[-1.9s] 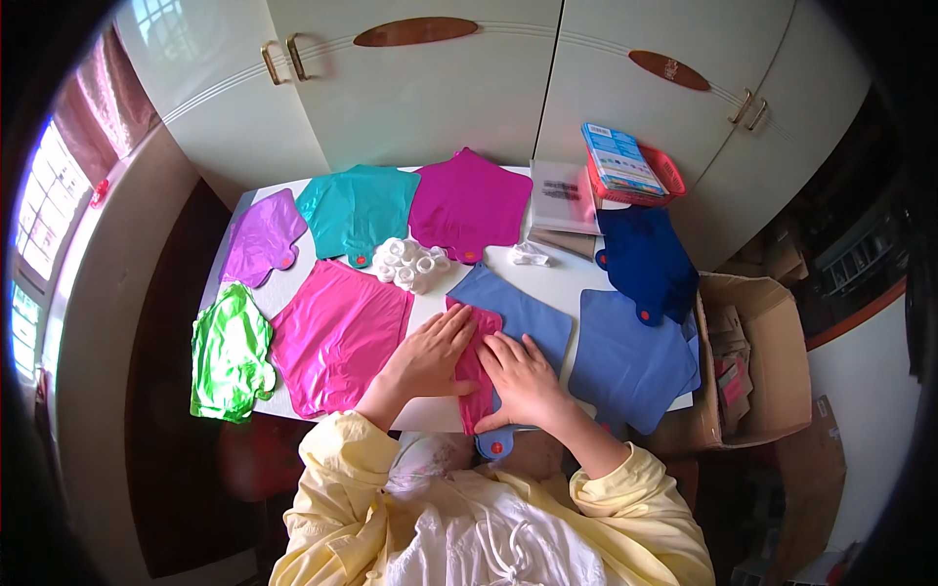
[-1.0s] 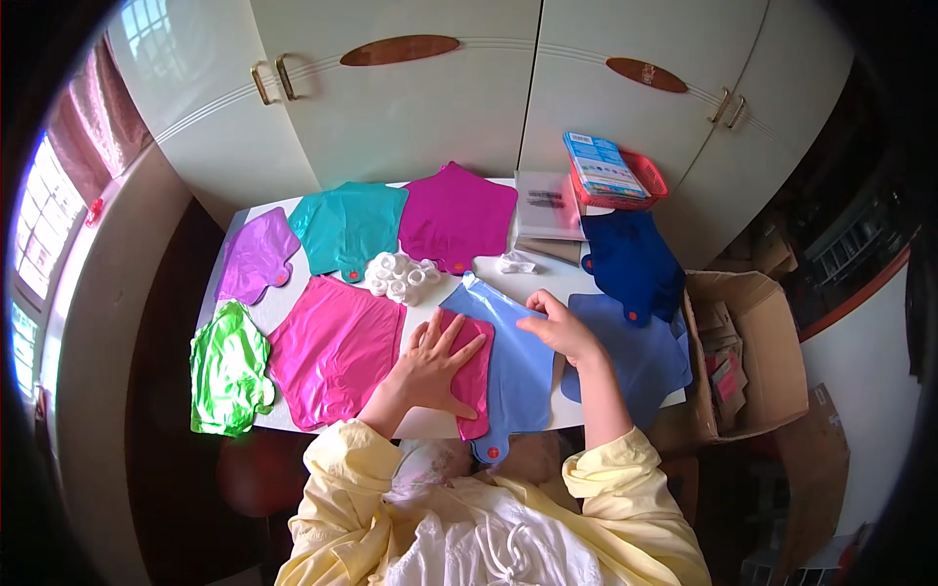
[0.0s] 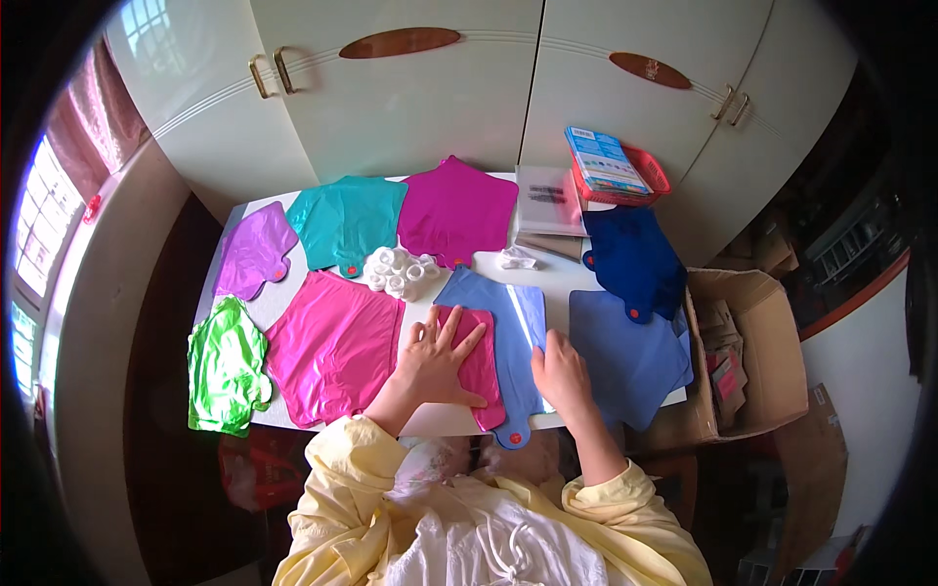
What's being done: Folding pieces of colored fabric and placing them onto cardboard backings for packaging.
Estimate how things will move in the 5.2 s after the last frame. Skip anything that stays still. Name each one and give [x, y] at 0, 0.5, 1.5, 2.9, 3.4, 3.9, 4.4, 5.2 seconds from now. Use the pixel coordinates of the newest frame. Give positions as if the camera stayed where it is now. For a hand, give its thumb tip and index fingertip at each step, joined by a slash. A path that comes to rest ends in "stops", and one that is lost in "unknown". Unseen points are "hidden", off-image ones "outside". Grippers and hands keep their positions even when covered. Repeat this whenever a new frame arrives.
left hand: [482, 403]/[481, 323] [482, 404]/[476, 320] [478, 400]/[460, 335] [492, 348]/[498, 340] [476, 312]/[482, 295] [458, 325]/[445, 312] [457, 322]/[447, 308] [486, 308]/[483, 291]
right hand: [533, 349]/[547, 346] [537, 339]/[549, 348] [491, 384]/[488, 347] [484, 387]/[480, 361] stops

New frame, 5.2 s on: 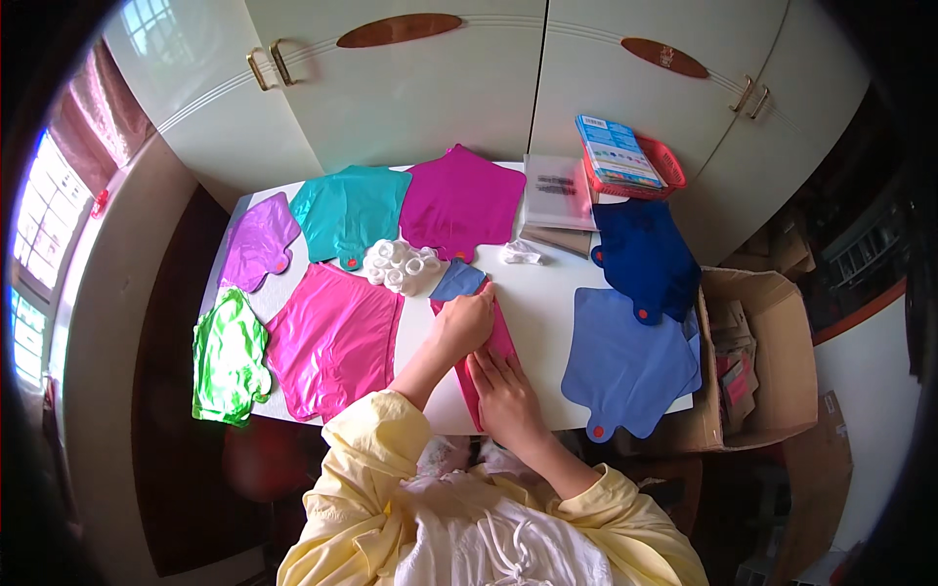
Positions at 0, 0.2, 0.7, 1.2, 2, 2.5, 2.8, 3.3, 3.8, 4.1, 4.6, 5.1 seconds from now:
left hand: [489, 303]/[487, 284] [484, 300]/[482, 272] [482, 305]/[480, 271] [489, 304]/[486, 272] [487, 302]/[485, 271] [470, 330]/[474, 299] [468, 405]/[470, 374] [496, 425]/[469, 363] [479, 370]/[436, 320] [461, 326]/[428, 293] [459, 328]/[416, 283] [507, 359]/[511, 326]
right hand: [483, 389]/[474, 356] [484, 390]/[474, 356] [530, 364]/[521, 358] [504, 317]/[518, 304] [528, 399]/[518, 369] [505, 392]/[502, 386] [506, 386]/[495, 377] [491, 401]/[489, 375] stops

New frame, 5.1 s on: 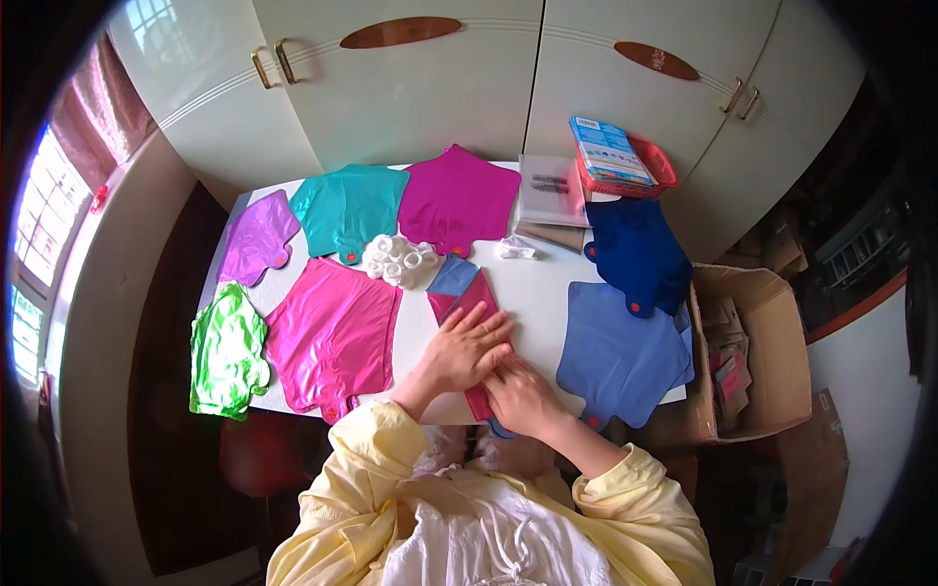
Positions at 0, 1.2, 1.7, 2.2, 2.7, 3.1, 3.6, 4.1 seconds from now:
left hand: [504, 352]/[507, 320] [464, 308]/[422, 259] [468, 333]/[446, 330] [468, 337]/[447, 335] [466, 345]/[447, 339] stops
right hand: [490, 388]/[483, 371] [491, 391]/[484, 369] [493, 379]/[484, 360] [494, 371]/[487, 361] [489, 371]/[487, 347] [488, 371]/[495, 345] [490, 368]/[501, 339] [489, 369]/[488, 344]

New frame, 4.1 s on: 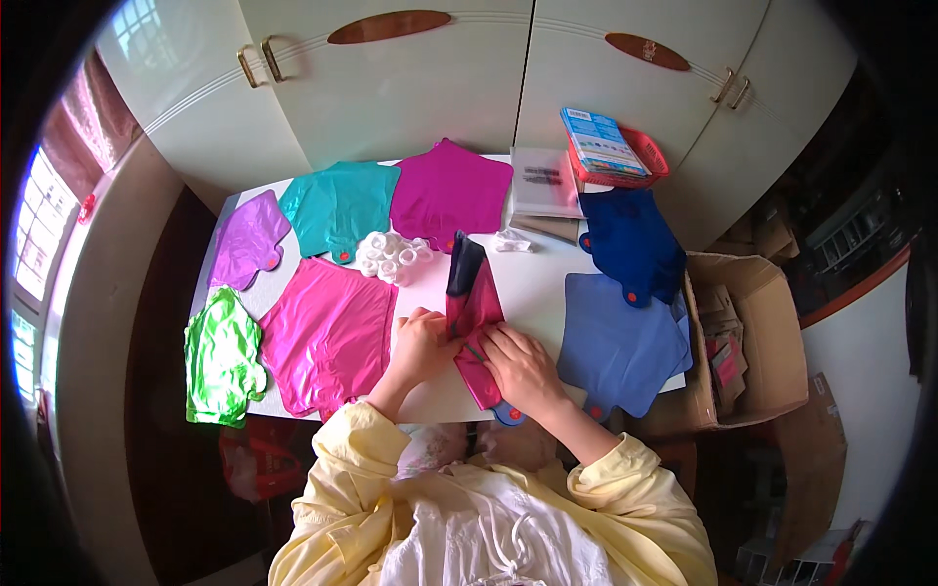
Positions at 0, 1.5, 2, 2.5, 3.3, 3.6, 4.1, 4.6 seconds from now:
pink and blue foil sheet bundle: [478, 334] [478, 333] [477, 334] [486, 349] [502, 365] [503, 368] [502, 372] [499, 375]
left hand: [460, 344]/[446, 341] [460, 342]/[441, 342] [457, 343]/[444, 340] [457, 346]/[464, 335] [451, 359]/[470, 334] [450, 363]/[472, 333] [452, 366]/[469, 334] [462, 424]/[477, 372]
right hand: [488, 363]/[486, 339] [490, 361]/[498, 329] [490, 360]/[499, 327] [496, 363]/[500, 334] [499, 390]/[497, 342] [532, 367]/[514, 334] [513, 350]/[483, 339] [514, 359]/[485, 341]

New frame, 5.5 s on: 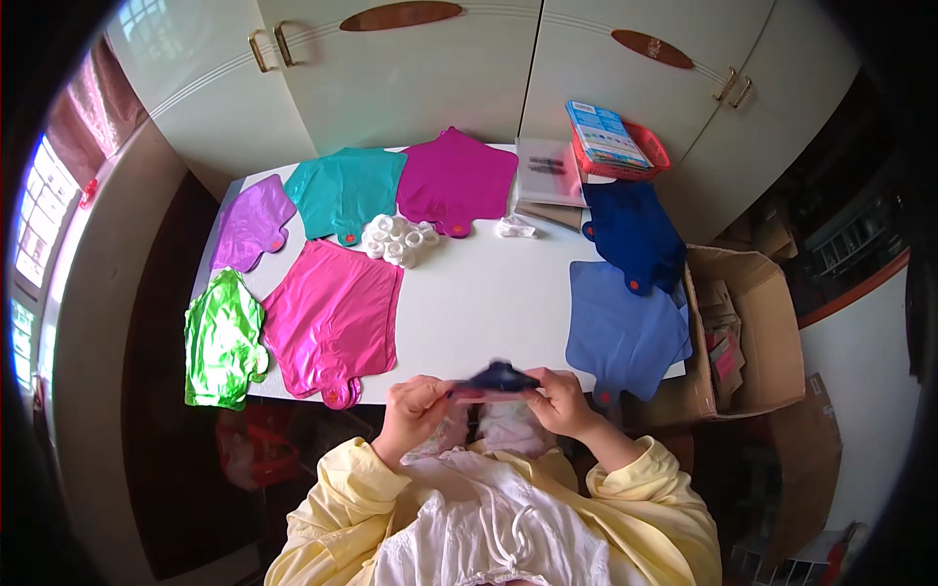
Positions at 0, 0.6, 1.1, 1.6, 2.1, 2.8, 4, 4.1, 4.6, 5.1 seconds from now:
pink and blue foil sheet bundle: [492, 385] [481, 381] [479, 374] [473, 375] [492, 343] [500, 332] [506, 346] stops
left hand: [447, 399]/[453, 383] [442, 383]/[442, 379] [443, 383]/[437, 382] [438, 378]/[433, 379] [458, 346]/[453, 345] [465, 324]/[464, 322] [470, 335]/[471, 326] [467, 337]/[474, 327] [476, 347]/[478, 336] [473, 354]/[478, 338]
right hand: [520, 393]/[516, 376] [521, 370]/[505, 373] [516, 370]/[515, 364] [501, 375]/[505, 372] [519, 330]/[526, 339] [522, 311]/[524, 318] [527, 314]/[524, 310] [527, 315]/[525, 314] [521, 320]/[512, 299] [518, 336]/[512, 319]

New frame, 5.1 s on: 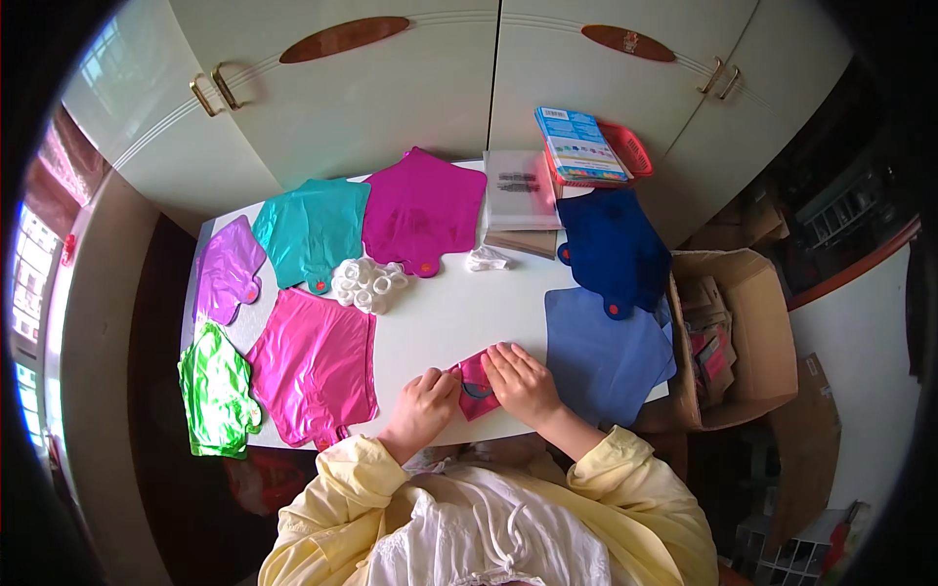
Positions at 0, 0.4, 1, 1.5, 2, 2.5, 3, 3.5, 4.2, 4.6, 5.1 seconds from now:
left hand: [452, 393]/[455, 378] [449, 392]/[452, 379] [502, 422]/[479, 362] [500, 423]/[481, 364] [501, 422]/[483, 368] [495, 423]/[475, 369] [468, 429]/[451, 373] [479, 455]/[479, 405] [478, 470]/[474, 421] [401, 279]/[401, 271] [488, 263]/[484, 260]
right hand: [495, 371]/[488, 355] [496, 372]/[490, 356] [501, 371]/[492, 356] [509, 345]/[504, 339] [522, 319]/[517, 314] [493, 379]/[492, 349] [487, 388]/[469, 365] [485, 389]/[466, 366] [484, 394]/[466, 370] [463, 446]/[464, 379] [467, 441]/[466, 381]

